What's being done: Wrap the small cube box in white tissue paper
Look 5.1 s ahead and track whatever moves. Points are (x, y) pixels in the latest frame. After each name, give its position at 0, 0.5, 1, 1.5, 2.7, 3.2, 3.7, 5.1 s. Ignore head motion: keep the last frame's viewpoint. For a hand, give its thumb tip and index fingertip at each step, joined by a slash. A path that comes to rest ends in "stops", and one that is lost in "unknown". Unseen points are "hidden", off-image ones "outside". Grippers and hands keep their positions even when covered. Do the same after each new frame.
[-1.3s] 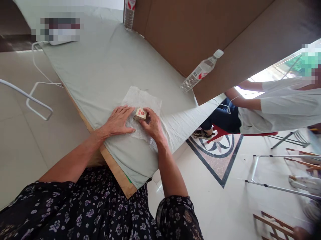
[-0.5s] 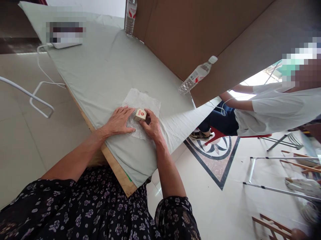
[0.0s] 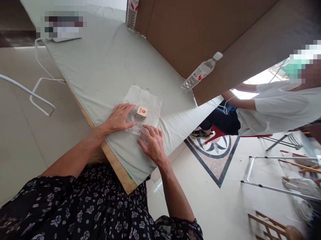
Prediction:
white tissue paper: (143, 108) (145, 107) (145, 103) (145, 105) (142, 105) (149, 105) (151, 111) (150, 109)
left hand: (134, 122)/(136, 106) (135, 123)/(138, 114) (143, 109)/(142, 108) (143, 111)/(141, 112) (129, 107)/(127, 106) (140, 111)/(141, 112) (141, 114)/(143, 115) (140, 115)/(147, 109)
right hand: (140, 137)/(139, 131) (148, 120)/(145, 122) (149, 109)/(148, 112) (153, 111)/(152, 110) (136, 115)/(135, 113) (143, 118)/(139, 113) (157, 120)/(163, 116) (154, 116)/(165, 106)

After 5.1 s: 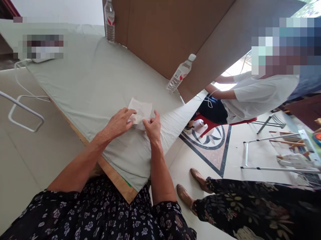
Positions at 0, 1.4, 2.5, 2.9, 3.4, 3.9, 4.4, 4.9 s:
white tissue paper: (140, 113) (137, 110) (136, 111) (134, 121) (131, 119) stops
left hand: (131, 120)/(136, 114) (133, 119)/(133, 113) (132, 120)/(133, 109) (134, 121)/(132, 115) (132, 121)/(135, 114) (135, 122)/(132, 108) stops
right hand: (144, 120)/(153, 108) (137, 120)/(134, 106) (136, 104)/(137, 105) (134, 121)/(134, 120) (134, 115)/(134, 118) (135, 119)/(136, 115) (135, 117)/(136, 110) (134, 119)/(137, 109)

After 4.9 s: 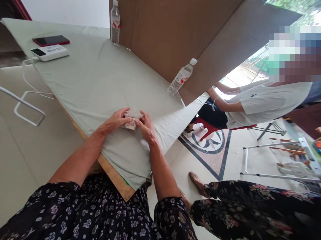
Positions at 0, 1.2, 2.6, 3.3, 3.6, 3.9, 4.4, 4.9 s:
small cube box with red print: (130, 124) hidden (131, 121) (130, 118) (133, 117) (132, 118) (131, 120) (130, 122)
white tissue paper: (132, 120) (129, 121) (131, 121) (129, 118) (132, 116) (132, 118) (132, 114) (134, 111)
left hand: (133, 119)/(131, 109) (130, 114)/(131, 109) (127, 117)/(129, 108) (130, 125)/(130, 106) (130, 123)/(132, 101) (133, 118)/(129, 100) (130, 115)/(132, 109) (131, 115)/(129, 106)
right hand: (134, 119)/(138, 110) (131, 128)/(127, 121) (135, 122)/(134, 121) (133, 117)/(131, 119) (138, 106)/(135, 108) (141, 92)/(139, 95) (148, 88)/(147, 92) (142, 108)/(141, 111)

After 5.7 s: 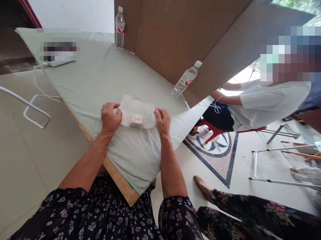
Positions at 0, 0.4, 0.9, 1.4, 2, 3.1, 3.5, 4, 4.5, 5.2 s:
small cube box with red print: (136, 121) (136, 120) (137, 120) (168, 125) (168, 124) (168, 124) (168, 124) (171, 122) (135, 124) (135, 123)
white tissue paper: (137, 113) (138, 114) (135, 121) stops
left hand: (119, 111)/(121, 107) (128, 111)/(130, 112) (132, 136)/(132, 115) (132, 137)/(131, 116) (133, 129)/(133, 113) (127, 137)/(126, 117) stops
right hand: (154, 110)/(153, 110) (141, 124)/(139, 120) (139, 125)/(138, 116) (168, 126)/(173, 119) (140, 117)/(140, 111) (134, 135)/(134, 125) (162, 139)/(161, 137) (167, 125)/(172, 118) (134, 127)/(136, 116) (132, 127)/(135, 115)

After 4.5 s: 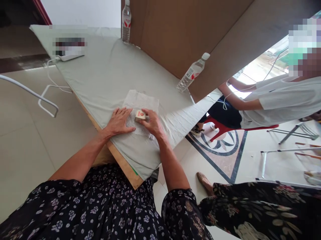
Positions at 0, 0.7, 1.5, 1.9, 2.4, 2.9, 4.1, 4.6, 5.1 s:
white tissue paper: (141, 111) (141, 111) (142, 108) (142, 105) (143, 107) (144, 109) (146, 108) (144, 105) (149, 105)
left hand: (133, 128)/(133, 110) (133, 127)/(133, 109) (135, 123)/(135, 121) (139, 111)/(137, 113) (139, 113)/(137, 114) (139, 113)/(137, 114) (128, 113)/(123, 115) (129, 110)/(129, 110) (133, 110)/(130, 110)
right hand: (140, 119)/(141, 109) (137, 120)/(140, 108) (146, 119)/(144, 122) (145, 110)/(145, 113) (145, 112)/(145, 115) (148, 113)/(146, 113) (137, 118)/(136, 116) (140, 116)/(136, 115) (139, 114)/(134, 113)

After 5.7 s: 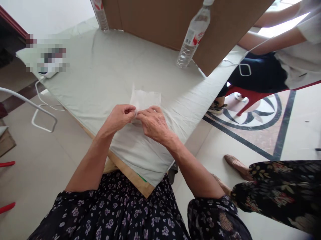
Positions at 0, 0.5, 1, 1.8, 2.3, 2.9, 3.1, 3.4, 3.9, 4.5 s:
white tissue paper: (145, 103) (146, 108) (144, 105) (139, 100) (141, 103) (139, 103) (139, 102) (139, 101) (140, 99) (140, 107)
left hand: (133, 114)/(136, 112) (136, 117)/(139, 115) (138, 117)/(140, 114) (141, 116)/(140, 104) (140, 116)/(142, 103) (138, 118)/(142, 111) (139, 118)/(143, 111) (139, 118)/(143, 111) (138, 117)/(142, 111) (137, 116)/(130, 101)
right hand: (143, 120)/(135, 122) (154, 116)/(162, 110) (147, 113)/(153, 97) (142, 119)/(133, 104) (140, 104)/(147, 98) (138, 102)/(141, 103) (137, 103)/(138, 103) (136, 103)/(138, 102) (135, 103)/(136, 100) (137, 109)/(140, 111)

